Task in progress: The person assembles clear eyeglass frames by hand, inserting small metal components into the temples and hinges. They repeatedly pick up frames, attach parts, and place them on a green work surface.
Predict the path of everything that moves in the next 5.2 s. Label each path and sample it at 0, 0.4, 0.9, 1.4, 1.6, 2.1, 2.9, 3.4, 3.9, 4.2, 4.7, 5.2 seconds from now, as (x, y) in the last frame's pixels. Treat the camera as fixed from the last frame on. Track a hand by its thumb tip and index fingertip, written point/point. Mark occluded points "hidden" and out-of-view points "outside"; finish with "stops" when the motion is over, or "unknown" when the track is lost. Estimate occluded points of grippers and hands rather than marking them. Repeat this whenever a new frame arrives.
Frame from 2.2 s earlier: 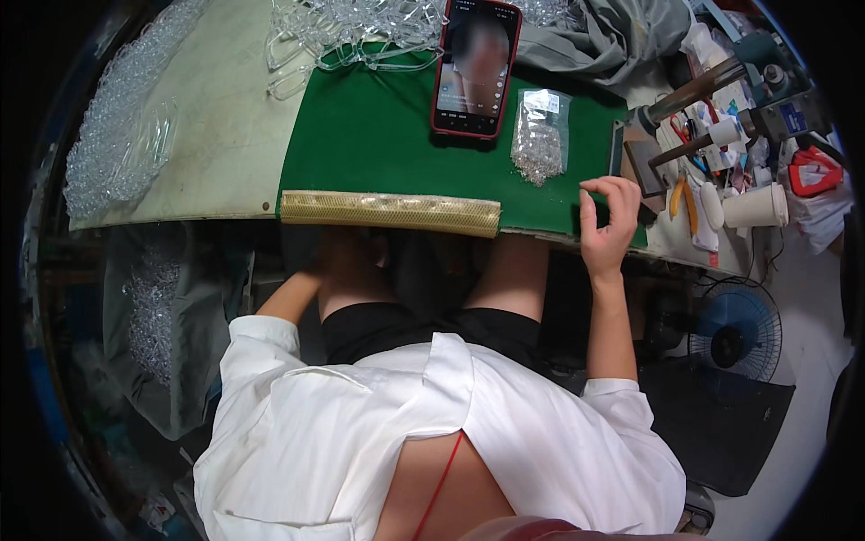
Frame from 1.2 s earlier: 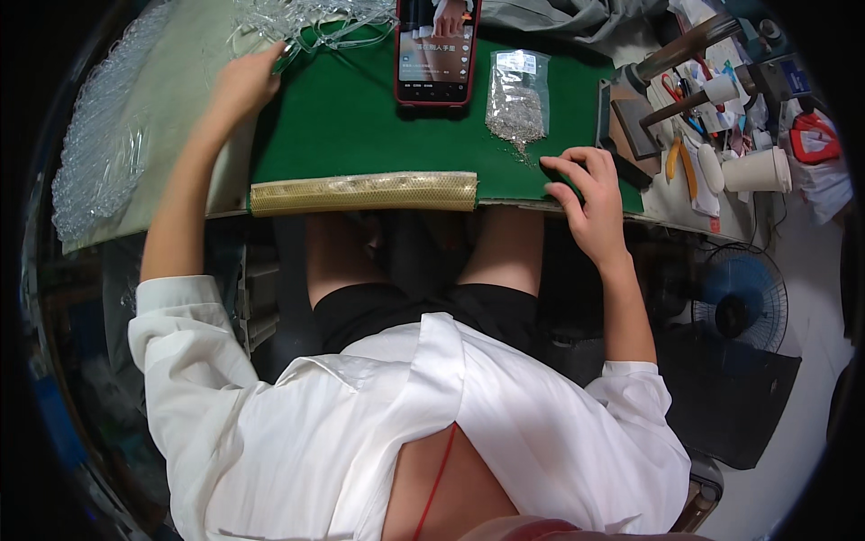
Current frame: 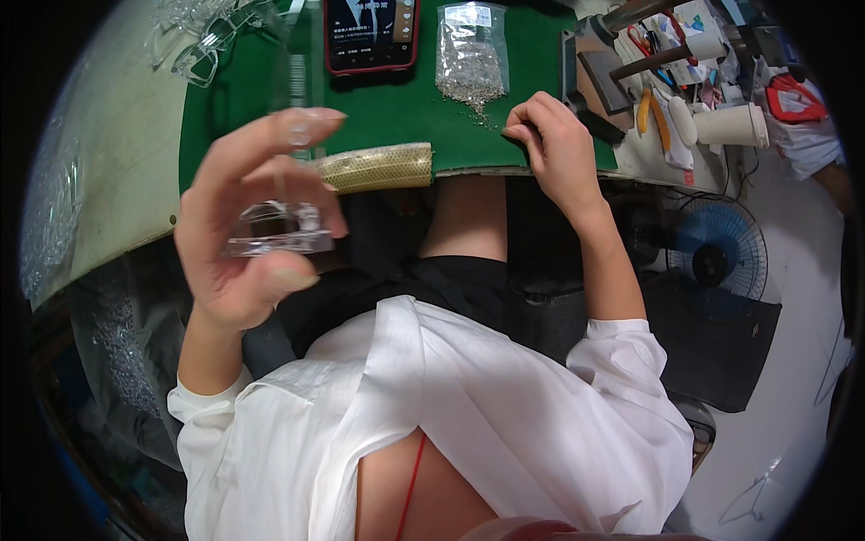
clear eyeglass frame: (280, 233) (422, 216) (424, 205) (514, 194) (485, 173) (458, 175) (499, 202) (503, 177) (536, 183) stops
left hand: (291, 281)/(294, 107) (446, 257)/(447, 108) (459, 232)/(456, 109) (531, 223)/(541, 107) (515, 205)/(512, 66) (492, 207)/(473, 55) (532, 225)/(534, 110) (524, 199)/(524, 87) (551, 214)/(561, 101) stops
right hand: (512, 126)/(521, 125) (522, 130)/(531, 130) (511, 116)/(521, 118) (543, 98)/(542, 101) (535, 106)/(537, 106) (509, 114)/(522, 113) (512, 123)/(521, 117) (538, 93)/(539, 97) (572, 169)/(583, 148) (566, 174)/(583, 149) (562, 173)/(580, 151) (569, 179)/(580, 147)

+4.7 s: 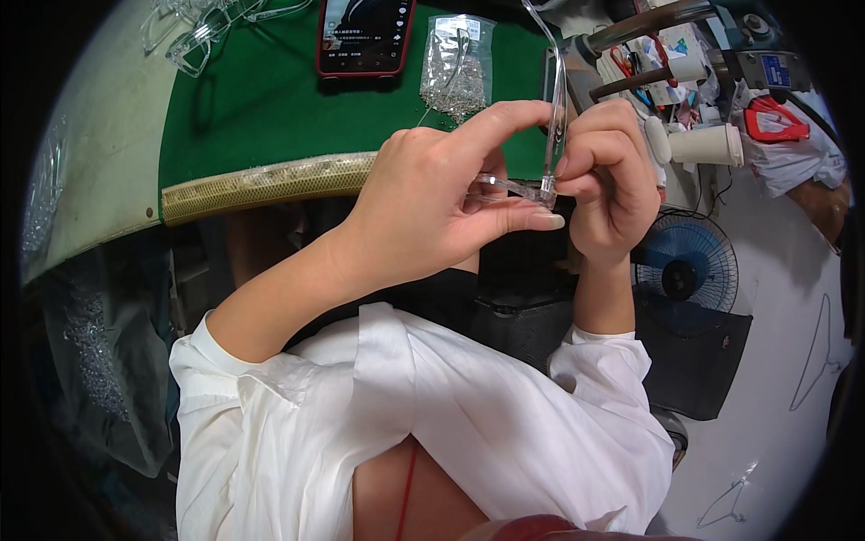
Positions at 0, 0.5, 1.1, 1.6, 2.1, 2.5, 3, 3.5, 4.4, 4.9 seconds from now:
clear eyeglass frame: (516, 188) (520, 185) (517, 183) (455, 182) (457, 191) (513, 192) (522, 192) (584, 140) (672, 85) (670, 76)
left hand: (529, 224)/(544, 117) (529, 223)/(543, 121) (526, 219)/(542, 117) (483, 214)/(490, 76) (490, 230)/(494, 93) (528, 226)/(539, 116) (534, 224)/(549, 122) (576, 160)/(600, 87) (655, 92)/(653, 87) (654, 89)/(655, 84)
right hand: (542, 183)/(560, 163) (549, 188)/(559, 159) (551, 178)/(557, 155) (523, 128)/(522, 128) (491, 134)/(500, 130) (573, 158)/(569, 153) (571, 179)/(572, 167) (613, 162)/(603, 112) (713, 87)/(705, 87) (829, 178)/(819, 160)

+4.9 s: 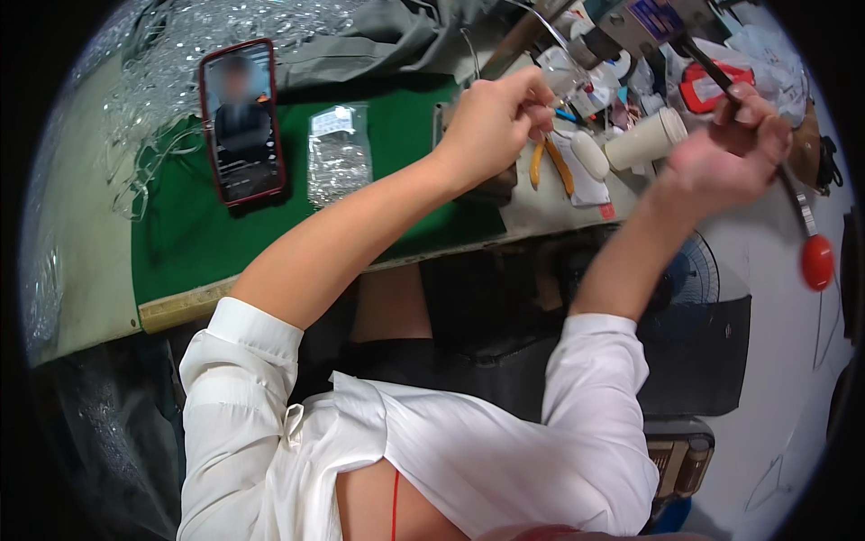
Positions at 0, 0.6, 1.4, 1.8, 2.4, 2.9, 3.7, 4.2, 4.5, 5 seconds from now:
clear eyeglass frame: (557, 89) (204, 354) (168, 326) (215, 326) (391, 278) (394, 274) (389, 274) (390, 276) (393, 274) (386, 267)
black press lever with red knob: (760, 135) (653, 37) stops
left hand: (543, 112)/(543, 106) (158, 281)/(97, 231) (163, 363)/(179, 224) (187, 349)/(207, 214) (406, 296)/(394, 196) (404, 292)/(396, 202) (405, 290)/(393, 196) (405, 291)/(391, 194) (407, 293)/(394, 195) (389, 289)/(410, 198)
right hand: (780, 120)/(760, 104) (412, 210)/(401, 202) (379, 223)/(382, 214) (379, 223)/(385, 219) (389, 258)/(407, 239) (387, 265)/(401, 234) (379, 260)/(401, 230) stops

